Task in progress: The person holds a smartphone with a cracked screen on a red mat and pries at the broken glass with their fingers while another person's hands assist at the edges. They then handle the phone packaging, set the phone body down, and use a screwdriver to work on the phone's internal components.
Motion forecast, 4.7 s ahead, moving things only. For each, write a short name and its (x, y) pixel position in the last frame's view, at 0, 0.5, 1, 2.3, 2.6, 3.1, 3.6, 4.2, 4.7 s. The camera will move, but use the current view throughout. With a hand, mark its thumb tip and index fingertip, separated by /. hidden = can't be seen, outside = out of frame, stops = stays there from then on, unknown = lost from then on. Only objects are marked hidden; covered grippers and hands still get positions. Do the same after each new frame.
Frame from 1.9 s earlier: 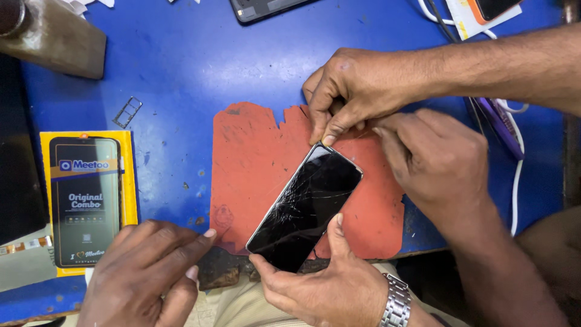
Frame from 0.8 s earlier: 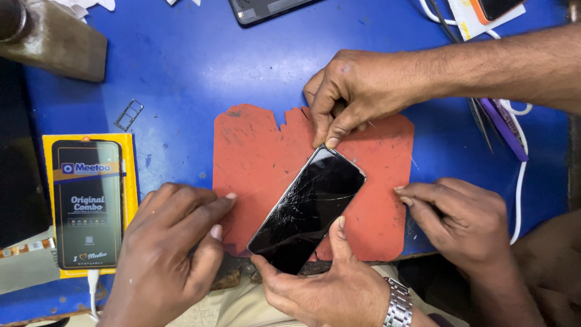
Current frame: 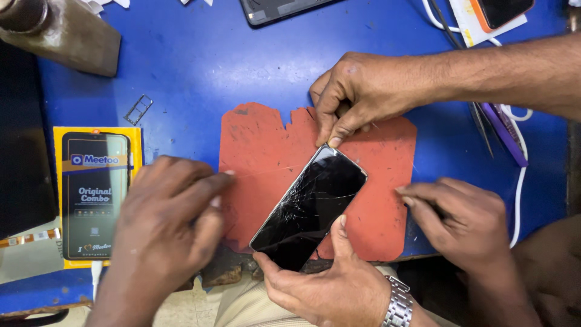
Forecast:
smartphone with cracked screen: (309, 209) (309, 209) (309, 209) (309, 209) (309, 209) (315, 194) (332, 184) (347, 186) (345, 187)
small spool of cutting wire: hidden hidden hidden hidden hidden (86, 226) (100, 259) (129, 203) hidden
thin cutting wire: hidden (207, 179) (242, 169) hidden hidden hidden (179, 204) (193, 173) hidden
left hand: (210, 205)/(226, 178) (159, 203)/(173, 181) (198, 186)/(192, 177) (242, 77)/(226, 67) (286, 115)/(273, 101) (115, 191)/(93, 187) (134, 208)/(108, 219) (162, 168)/(142, 167) (274, 153)/(272, 132)
right hand: (319, 263)/(274, 256) (319, 262)/(279, 253) (313, 265)/(282, 249) (324, 249)/(283, 235) (317, 261)/(289, 237) (335, 245)/(292, 231) (370, 240)/(320, 258) (350, 227)/(394, 181) (400, 211)/(337, 224)

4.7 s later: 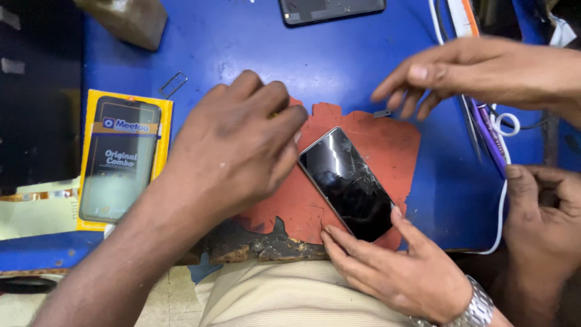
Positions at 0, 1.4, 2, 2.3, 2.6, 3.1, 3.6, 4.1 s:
left hand: (292, 142)/(293, 122) (304, 158)/(324, 108) (308, 173)/(330, 140) (318, 169)/(326, 139) (321, 163)/(327, 138) (322, 167)/(329, 133) (320, 168)/(329, 134) (319, 172)/(328, 136)
right hand: (394, 214)/(335, 222) (401, 196)/(342, 218) (394, 198)/(338, 220) (351, 134)/(346, 125) (366, 156)/(362, 147) (357, 139)/(356, 131) (360, 137)/(350, 127) (354, 138)/(347, 128)

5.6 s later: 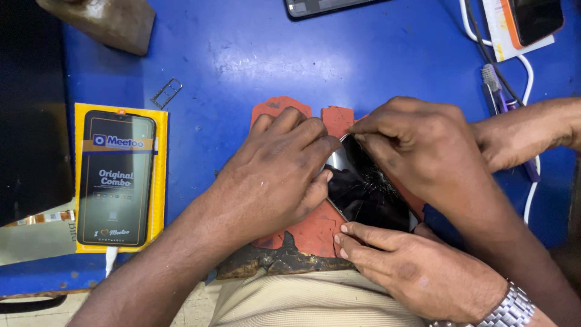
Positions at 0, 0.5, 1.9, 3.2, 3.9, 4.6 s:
right hand: (363, 136)/(355, 126) (368, 137)/(364, 125) (368, 141)/(362, 127) (371, 151)/(371, 145) (372, 148)/(373, 138) (360, 138)/(358, 123)

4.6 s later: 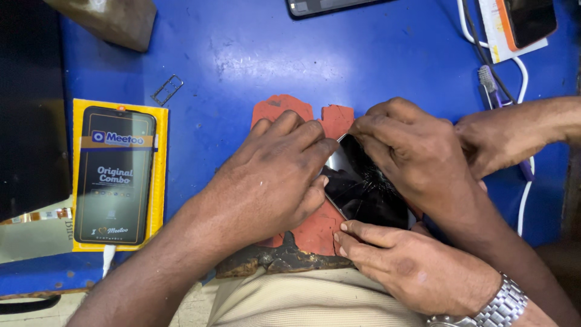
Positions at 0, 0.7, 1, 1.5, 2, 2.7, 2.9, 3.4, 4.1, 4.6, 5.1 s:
small spool of cutting wire: hidden hidden hidden hidden hidden hidden (268, 226) (261, 229) (251, 234) hidden hidden
left hand: (320, 187)/(329, 145) (315, 184)/(328, 143) (305, 181)/(321, 137) (312, 182)/(316, 149) (283, 210)/(294, 170) (307, 200)/(299, 179) (275, 235)/(276, 197) (320, 188)/(309, 171) (271, 229)/(258, 205) (309, 192)/(309, 164) (270, 228)/(276, 188)
right hand: (359, 138)/(357, 123) (387, 169)/(380, 152) (392, 175)/(385, 163) (411, 206)/(405, 192) (399, 189)/(394, 178) (346, 134)/(323, 144) (386, 169)/(379, 158) (360, 129)/(342, 137) (367, 161)/(350, 148) (350, 129)/(326, 140) (344, 127)/(323, 139)

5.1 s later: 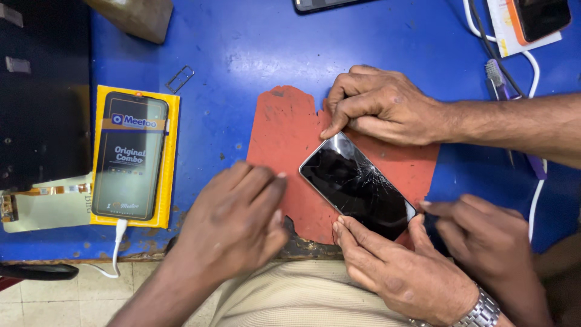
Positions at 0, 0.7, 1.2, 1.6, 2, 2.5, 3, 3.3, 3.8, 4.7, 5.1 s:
left hand: (273, 218)/(280, 179) (272, 206)/(278, 177) (313, 186)/(311, 164) (288, 199)/(296, 171) (261, 232)/(266, 198) (221, 272)/(232, 233) (207, 247)/(219, 217) (216, 236)/(229, 208) (241, 227)/(251, 201) (254, 237)/(259, 198) (247, 246)/(255, 208)
right hand: (350, 123)/(329, 135) (349, 125)/(327, 137) (344, 126)/(330, 137) (346, 125)/(333, 137) (355, 126)/(342, 136) (408, 179)/(402, 172) (412, 189)/(405, 183) (407, 184)/(395, 172) (353, 133)/(334, 141) (355, 125)/(337, 135) (352, 128)/(335, 136)

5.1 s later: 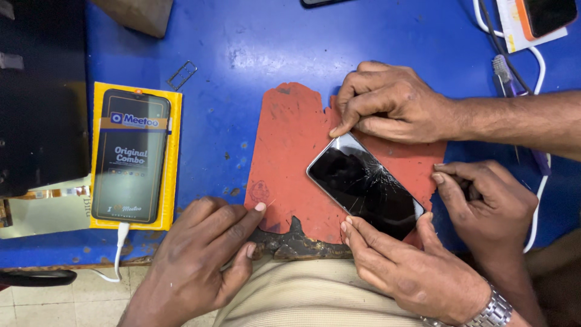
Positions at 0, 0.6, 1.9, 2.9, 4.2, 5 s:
thin cutting wire: hidden (275, 204) (286, 202) (287, 197) hidden hidden
left hand: (251, 246)/(260, 208) (240, 262)/(252, 222) (229, 288)/(241, 249) (226, 299)/(235, 260) (259, 296)/(249, 297) (315, 171)/(317, 137)
right hand: (356, 124)/(339, 133) (355, 128)/(338, 138) (350, 124)/(336, 131) (390, 245)/(352, 211) (352, 290)/(315, 232) (538, 141)/(515, 165)

